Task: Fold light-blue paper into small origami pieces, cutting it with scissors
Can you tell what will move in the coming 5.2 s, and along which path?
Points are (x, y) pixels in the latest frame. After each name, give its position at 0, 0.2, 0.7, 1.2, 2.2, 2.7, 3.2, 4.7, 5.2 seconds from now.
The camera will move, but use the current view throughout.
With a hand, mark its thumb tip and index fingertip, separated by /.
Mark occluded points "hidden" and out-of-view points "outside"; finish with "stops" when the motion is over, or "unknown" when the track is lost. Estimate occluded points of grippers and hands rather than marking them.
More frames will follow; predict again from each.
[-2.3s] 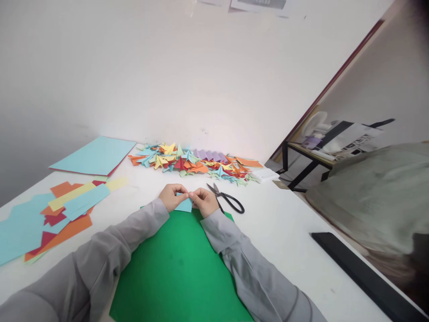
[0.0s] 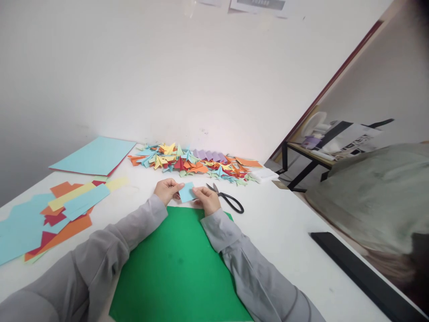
small light-blue folded paper: (187, 192) (188, 191) (186, 200) (185, 203) (186, 191) (186, 188) (192, 187) (193, 207) (192, 208)
left hand: (186, 184)/(178, 189) (185, 181)/(179, 189) (189, 190)/(186, 190) (191, 193)/(187, 193) (185, 184)/(183, 185) (194, 199)/(188, 191) (193, 193)/(186, 194) (193, 198)/(189, 204) (193, 197)/(187, 203)

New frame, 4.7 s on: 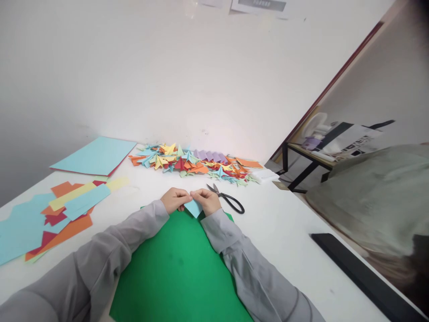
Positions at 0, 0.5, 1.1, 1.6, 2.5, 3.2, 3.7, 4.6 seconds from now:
small light-blue folded paper: (193, 207) (193, 208) (194, 206) (190, 201) (193, 185) (192, 191) (189, 191) (184, 181)
left hand: (193, 199)/(189, 204) (193, 198)/(187, 203) (194, 195)/(184, 205) (191, 188)/(186, 196) (186, 182)/(185, 189) (186, 189)/(188, 186) (188, 187)/(188, 186) (186, 184)/(183, 187)
right hand: (191, 192)/(193, 196) (191, 191)/(197, 198) (194, 188)/(199, 198) (194, 189)/(200, 198) (201, 184)/(199, 188) (200, 185)/(199, 189) (197, 187)/(200, 184) (194, 189)/(193, 193)

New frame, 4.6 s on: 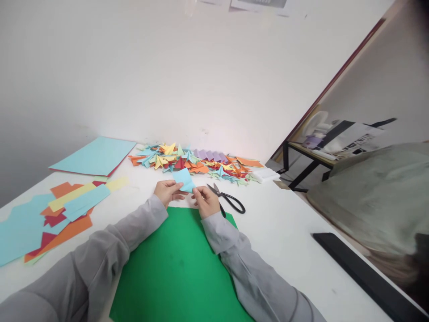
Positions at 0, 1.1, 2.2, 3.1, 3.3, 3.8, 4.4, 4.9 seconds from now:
small light-blue folded paper: (184, 181) (188, 183) (189, 184) (194, 187) (192, 183) (187, 185) stops
left hand: (186, 184)/(183, 187) (191, 189)/(186, 191) (189, 186)/(185, 191) (191, 192)/(189, 194) (189, 190)/(189, 195) (193, 194)/(187, 196) (190, 191)/(185, 197) (189, 189)/(184, 195)
right hand: (194, 189)/(193, 193) (190, 191)/(192, 194) (191, 191)/(193, 194) (194, 189)/(195, 192) (194, 188)/(196, 193) (191, 191)/(194, 196) (188, 191)/(190, 201) (187, 191)/(191, 201)

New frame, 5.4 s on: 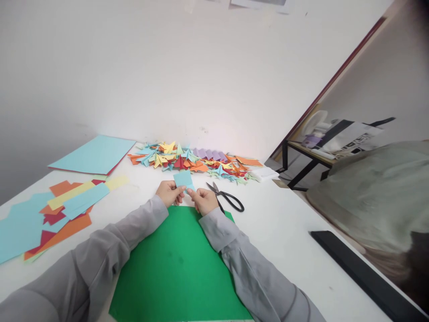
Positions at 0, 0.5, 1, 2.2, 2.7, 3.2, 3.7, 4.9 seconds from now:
small light-blue folded paper: (184, 181) (181, 179) (185, 181) (182, 176) (180, 175) (178, 170) (181, 172) (177, 174)
left hand: (188, 186)/(182, 193) (185, 183)/(179, 191) (190, 188)/(183, 193) (187, 184)/(181, 189) (180, 181)/(176, 189) (179, 178)/(174, 185) (176, 174)/(172, 183) (173, 173)/(168, 182)
right hand: (188, 188)/(195, 200) (196, 183)/(198, 199) (187, 190)/(190, 199) (184, 185)/(187, 193) (181, 184)/(187, 196) (181, 181)/(181, 193) (178, 183)/(178, 197) (176, 184)/(177, 199)

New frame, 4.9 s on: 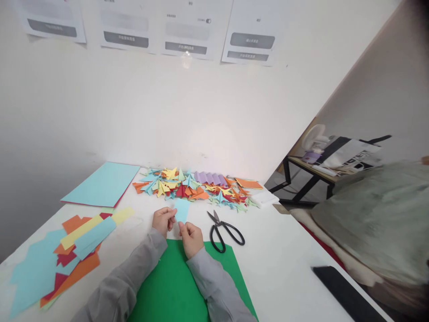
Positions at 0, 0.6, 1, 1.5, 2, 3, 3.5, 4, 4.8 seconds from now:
small light-blue folded paper: (181, 210) (188, 213) (188, 213) (189, 214) (188, 212) (183, 210) (183, 209) (180, 202) (183, 211)
left hand: (177, 209)/(172, 218) (181, 210)/(178, 220) (184, 214)/(179, 222) (184, 214)/(179, 222) (183, 213)/(179, 223) (178, 209)/(174, 219) (177, 208)/(174, 219) (177, 208)/(178, 210) (179, 212)/(175, 200)
right hand: (180, 222)/(181, 236) (183, 220)/(182, 228) (182, 221)/(182, 228) (182, 221)/(183, 227) (181, 220)/(184, 230) (179, 221)/(184, 234) (177, 222)/(185, 234) (184, 218)/(187, 225) (187, 226)/(184, 214)

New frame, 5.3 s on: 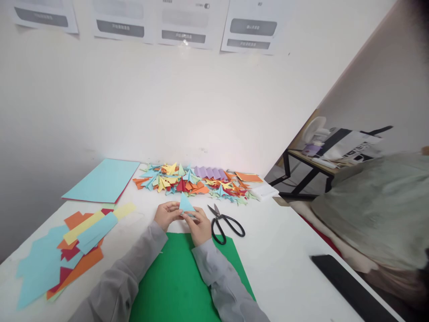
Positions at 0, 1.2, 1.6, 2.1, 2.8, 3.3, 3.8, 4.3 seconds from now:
left hand: (183, 210)/(181, 205) (185, 213)/(184, 207) (185, 212)/(183, 209) (187, 214)/(185, 212) (185, 211)/(184, 213) (185, 210)/(182, 215) (187, 213)/(182, 220) (187, 211)/(183, 220)

